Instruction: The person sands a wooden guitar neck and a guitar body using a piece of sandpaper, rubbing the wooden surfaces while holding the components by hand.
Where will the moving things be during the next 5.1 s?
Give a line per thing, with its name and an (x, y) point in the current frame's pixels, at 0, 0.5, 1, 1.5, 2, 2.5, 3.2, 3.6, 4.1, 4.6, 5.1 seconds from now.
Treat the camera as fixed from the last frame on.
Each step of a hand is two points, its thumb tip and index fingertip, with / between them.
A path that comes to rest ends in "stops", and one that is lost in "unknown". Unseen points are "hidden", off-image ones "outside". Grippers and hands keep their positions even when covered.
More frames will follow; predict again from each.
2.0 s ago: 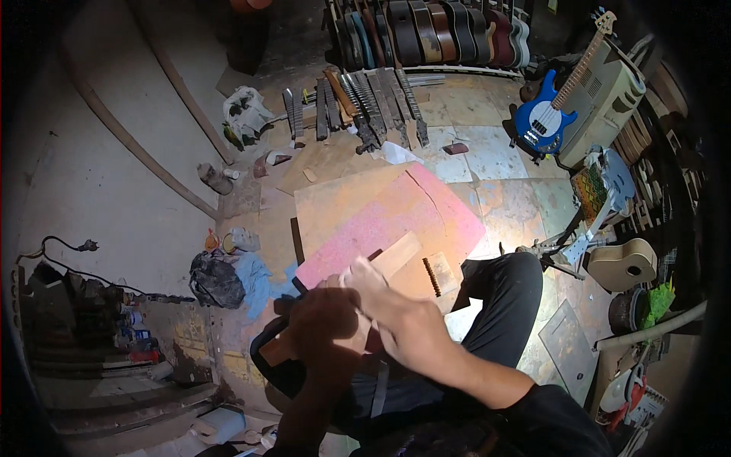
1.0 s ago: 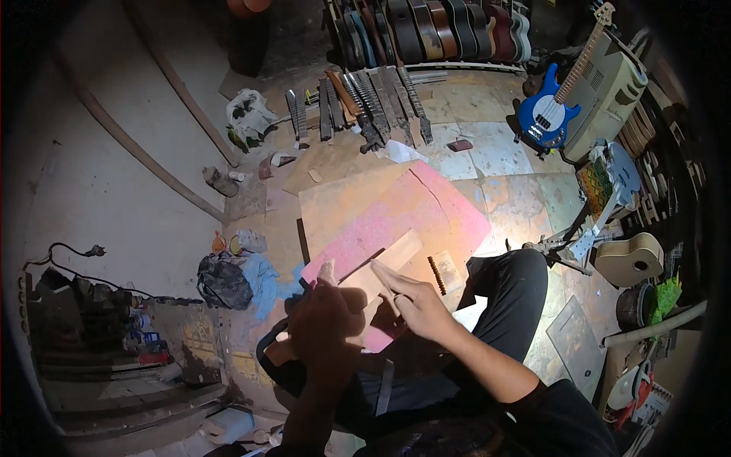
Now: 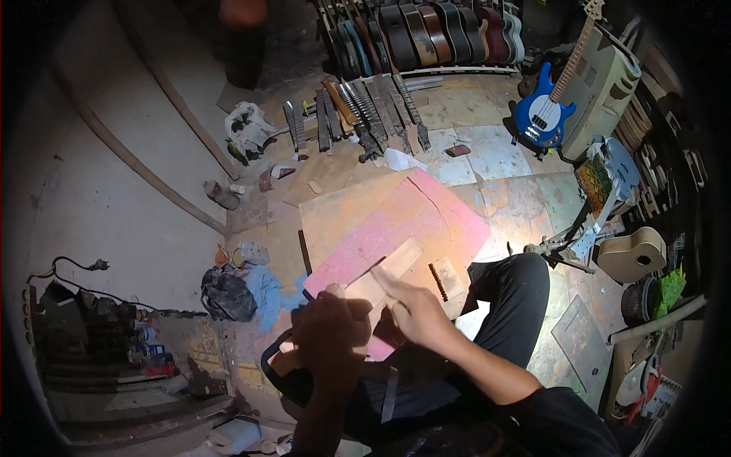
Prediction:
unfinished wooden guitar body: (359, 299) (353, 293) (342, 287) (347, 273) (335, 263) (352, 243) (386, 267) (379, 283) (366, 275) (369, 286) (373, 291)
small piece of sandpaper: (378, 271) (404, 245) (411, 244) (405, 245) (398, 276) (389, 303) (426, 200) (427, 199) (443, 198) (429, 230) (423, 249)
left hand: (347, 304)/(334, 307) (349, 309)/(321, 312) (362, 297)/(328, 280) (348, 251)/(334, 253) (353, 244)/(296, 226) (356, 240)/(327, 210) (415, 254)/(401, 210) (368, 323)/(347, 294) (374, 283)/(349, 272) (379, 290)/(352, 271) (385, 297)/(355, 280)
right hand: (397, 301)/(373, 269) (411, 275)/(393, 247) (420, 267)/(404, 236) (416, 274)/(402, 238) (399, 310)/(400, 272) (402, 320)/(388, 293) (437, 233)/(420, 198) (432, 224)/(425, 197) (442, 208)/(431, 182) (448, 251)/(428, 229) (438, 267)/(420, 247)

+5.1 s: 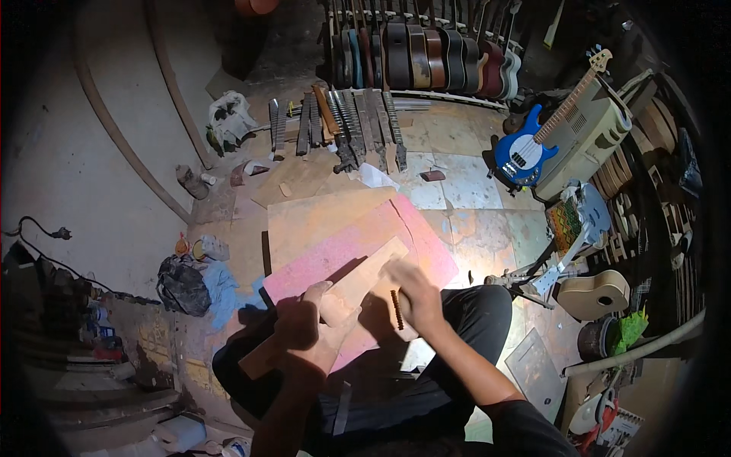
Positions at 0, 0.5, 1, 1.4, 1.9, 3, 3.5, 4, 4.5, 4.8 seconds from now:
small piece of sandpaper: (392, 268) (383, 280) (376, 282) (403, 254) (401, 253) (399, 247) (388, 264) (374, 276) (388, 259) (383, 272)
left hand: (349, 312)/(321, 290) (358, 313)/(327, 288) (357, 316)/(325, 292) (360, 313)/(331, 291) (359, 302)/(330, 280) (342, 317)/(320, 308) (343, 315)/(315, 299) (318, 315)/(300, 313) (328, 315)/(324, 322) (335, 314)/(332, 325)
right hand: (404, 288)/(389, 266) (398, 301)/(383, 277) (390, 309)/(372, 286) (414, 280)/(403, 253) (401, 280)/(396, 252) (404, 265)/(395, 239) (392, 290)/(381, 266) (386, 300)/(373, 274) (391, 290)/(383, 258) (386, 290)/(378, 261)

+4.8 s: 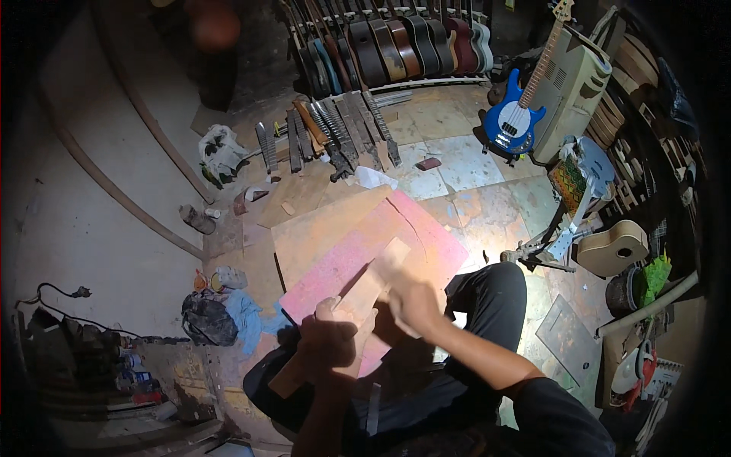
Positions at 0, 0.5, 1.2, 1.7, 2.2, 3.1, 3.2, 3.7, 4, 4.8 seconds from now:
unfinished wooden guitar body: (349, 313) (347, 311) (348, 316) (350, 317) (338, 318) (338, 318) (336, 315) (337, 315) (338, 311) (329, 300)
small piece of sandpaper: (385, 272) (397, 243) (361, 286) (356, 286) (350, 306) (339, 291) (340, 298) (377, 268) (393, 253) (360, 272)
left hand: (346, 321)/(345, 332) (341, 316)/(330, 324) (364, 308)/(347, 298) (369, 310)/(345, 300) (347, 323)/(332, 314) (347, 321)/(330, 321) (343, 322)/(329, 318) (334, 322)/(326, 324) (336, 317)/(317, 308) (324, 315)/(301, 313)
right hand: (393, 288)/(378, 262) (404, 272)/(390, 244) (389, 334)/(358, 299) (382, 335)/(356, 299) (378, 346)/(347, 312) (372, 334)/(336, 297) (372, 344)/(338, 309) (395, 291)/(375, 266) (407, 277)/(392, 253) (377, 294)/(361, 266)

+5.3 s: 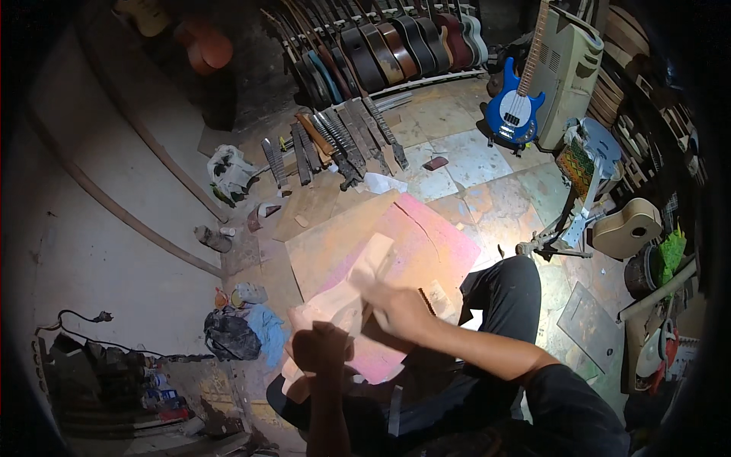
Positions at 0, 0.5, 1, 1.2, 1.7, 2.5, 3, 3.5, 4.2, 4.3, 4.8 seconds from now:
unfinished wooden guitar body: (338, 308) (360, 333) (370, 349) (364, 349) (368, 342) (369, 333) (337, 313) (340, 306) (332, 280) stops
small piece of sandpaper: (361, 279) (399, 257) (418, 294) (399, 334) (419, 285) (423, 266) (417, 277) (427, 270) (421, 289) stops
left hand: (342, 324)/(311, 322) (373, 342)/(345, 331) (395, 373)/(392, 362) (394, 375)/(392, 364) (392, 359)/(382, 349) (375, 346)/(354, 341) (342, 331)/(309, 312) (348, 306)/(307, 288) (327, 252)/(266, 234) (327, 249)/(265, 231) (291, 243)/(266, 231)
right hand: (381, 306)/(356, 279) (413, 288)/(389, 261) (445, 314)/(414, 296) (431, 346)/(396, 333) (428, 327)/(408, 300) (428, 299)/(413, 274) (433, 290)/(421, 251) (429, 281)/(423, 257) (430, 293)/(422, 281) (429, 294)/(420, 282) (425, 299)/(418, 293)

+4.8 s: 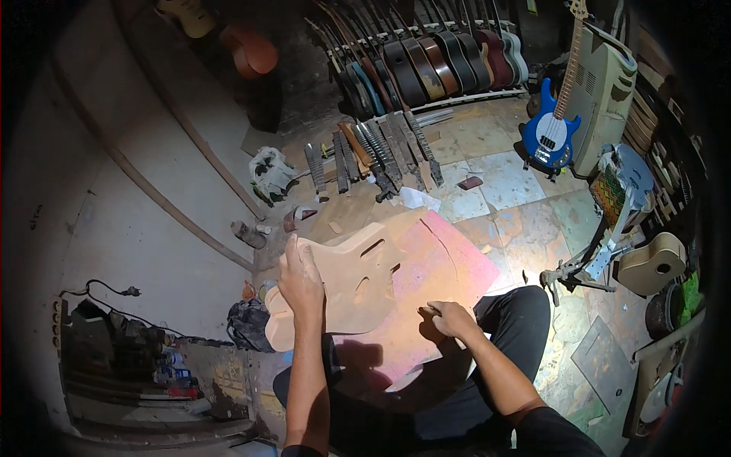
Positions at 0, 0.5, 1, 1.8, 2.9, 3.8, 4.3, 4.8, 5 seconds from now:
unfinished wooden guitar body: (345, 286) (334, 293) (336, 294) (356, 305) (358, 321) (366, 317) (364, 318) (368, 315) (367, 312)
small piece of sandpaper: (429, 310) (431, 312) (431, 311) (419, 282) (365, 282) (371, 277) (369, 284) (422, 260) (429, 257)
left hand: (313, 250)/(292, 236) (315, 257)/(286, 245) (323, 266)/(296, 244) (347, 293)/(312, 274) (369, 315)/(357, 309) (370, 307)/(360, 303) (371, 309)/(357, 305) (387, 314)/(357, 300) (386, 312)/(357, 299)
right hand: (435, 316)/(430, 310) (438, 319)/(430, 306) (439, 320)/(432, 305) (426, 299)/(419, 274) (394, 326)/(360, 293) (400, 323)/(368, 288) (386, 325)/(361, 288) (427, 284)/(413, 258) (435, 289)/(426, 260)

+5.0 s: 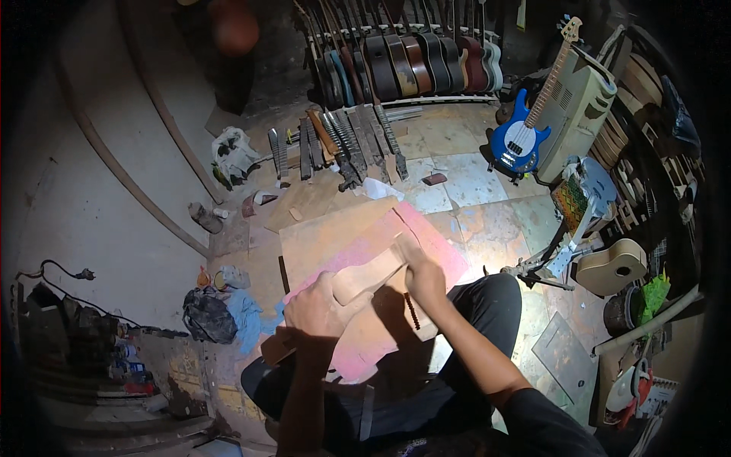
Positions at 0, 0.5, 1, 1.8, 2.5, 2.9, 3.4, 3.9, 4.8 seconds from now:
unfinished wooden guitar body: (349, 295) (333, 285) (339, 286) (349, 275) (367, 274) (373, 284) (366, 287) (367, 280) (360, 293)
small piece of sandpaper: (404, 243) (394, 254) (397, 292) (373, 274) (364, 287) (360, 269) (360, 295) (367, 287) (357, 306)
left hand: (371, 294)/(338, 282) (354, 288)/(322, 259) (327, 257)/(316, 253) (345, 297)/(322, 275) (365, 293)/(354, 276) (371, 312)/(342, 269) (355, 322)/(327, 282) (358, 316)/(339, 282) (350, 327)/(339, 319)
right hand: (410, 276)/(401, 246) (408, 271)/(390, 248) (394, 324)/(395, 285) (403, 316)/(374, 281) (392, 328)/(365, 292) (386, 300)/(360, 271) (382, 326)/(357, 296) (390, 321)/(367, 291) (387, 338)/(355, 304)

